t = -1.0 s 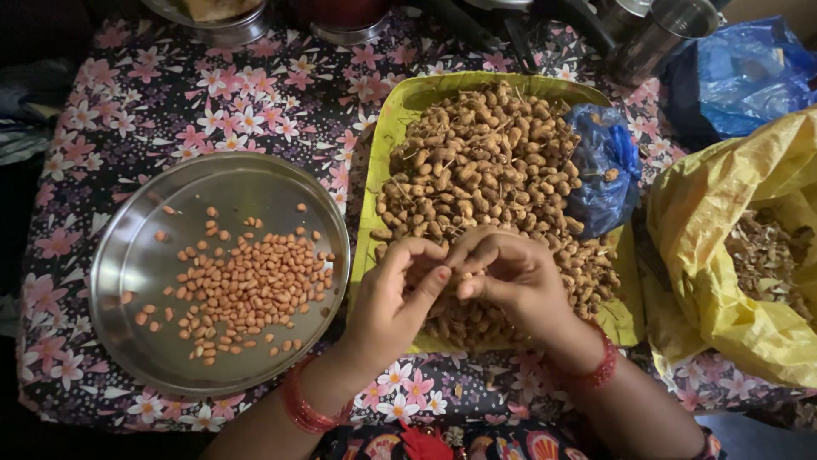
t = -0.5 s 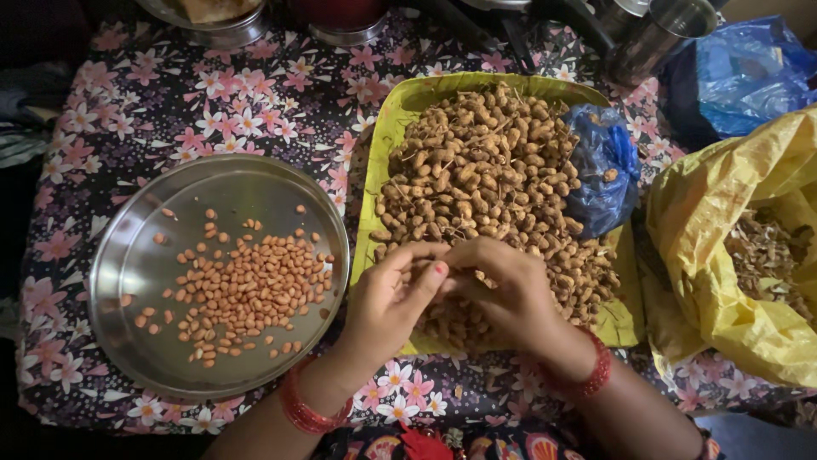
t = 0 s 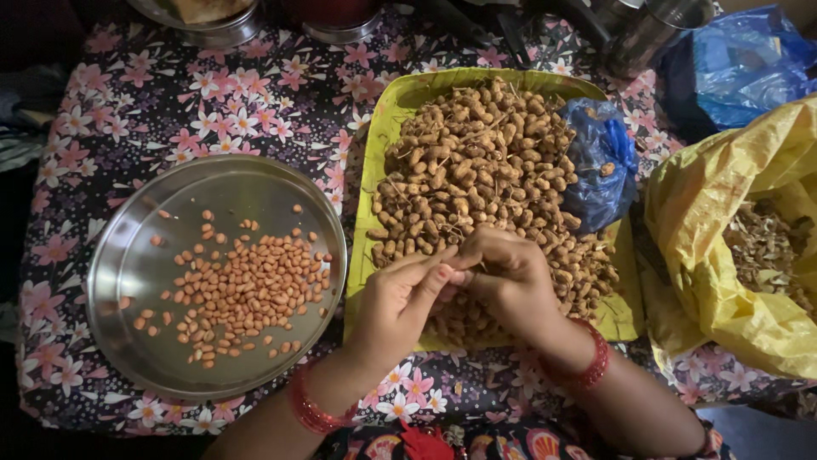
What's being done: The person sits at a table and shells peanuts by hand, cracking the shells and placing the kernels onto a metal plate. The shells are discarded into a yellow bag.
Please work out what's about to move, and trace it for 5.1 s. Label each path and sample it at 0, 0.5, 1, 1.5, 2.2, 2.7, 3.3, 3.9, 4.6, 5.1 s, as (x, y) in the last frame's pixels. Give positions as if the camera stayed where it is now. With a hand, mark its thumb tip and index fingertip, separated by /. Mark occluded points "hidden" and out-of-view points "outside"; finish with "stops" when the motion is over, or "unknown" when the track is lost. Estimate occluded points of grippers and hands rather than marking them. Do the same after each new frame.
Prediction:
peanut pod: (453, 268) (445, 252) (416, 261) hidden hidden hidden hidden hidden hidden hidden
peanut pod: hidden hidden hidden hidden hidden (467, 261) (478, 271) (470, 266) (451, 250) hidden
left hand: (443, 269)/(455, 263) (427, 255)/(438, 243) (416, 263)/(438, 245) (323, 230)/(352, 202) (414, 270)/(418, 238) (497, 307)/(465, 249) (484, 283)/(463, 275) (466, 269)/(469, 289) (435, 256)/(452, 259) (444, 260)/(455, 257)
right hand: (451, 276)/(457, 270) (462, 253)/(459, 243) (439, 290)/(421, 257) (705, 216)/(710, 173) (572, 181)/(575, 178) (484, 257)/(475, 242) (486, 275)/(477, 267) (469, 274)/(468, 273) (465, 275)/(452, 255) (542, 238)/(535, 234)

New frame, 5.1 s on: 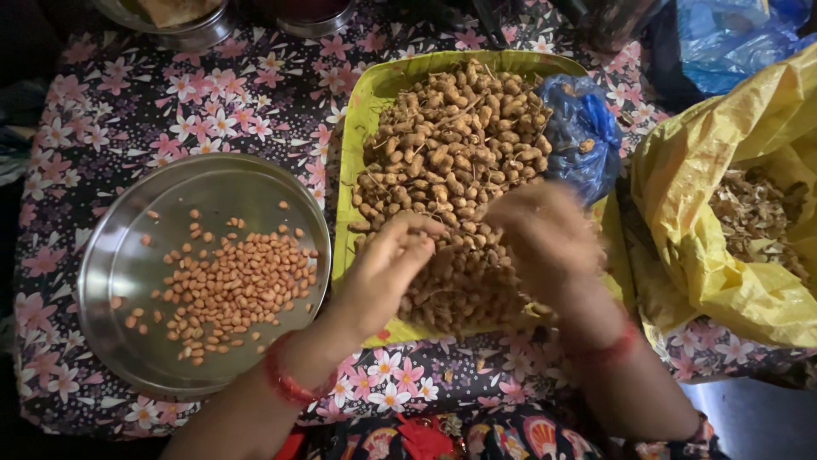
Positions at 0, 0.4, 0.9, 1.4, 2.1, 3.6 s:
left hand: (420, 246)/(433, 242) (341, 228)/(297, 230) (423, 259)/(406, 232) (464, 282)/(433, 264) (433, 250)/(450, 250) (374, 247)/(354, 217)
right hand: (515, 216)/(506, 213) (611, 171)/(626, 155) (545, 175)/(547, 165) (456, 257)/(452, 244) (453, 241)/(445, 238) (551, 156)/(548, 151)

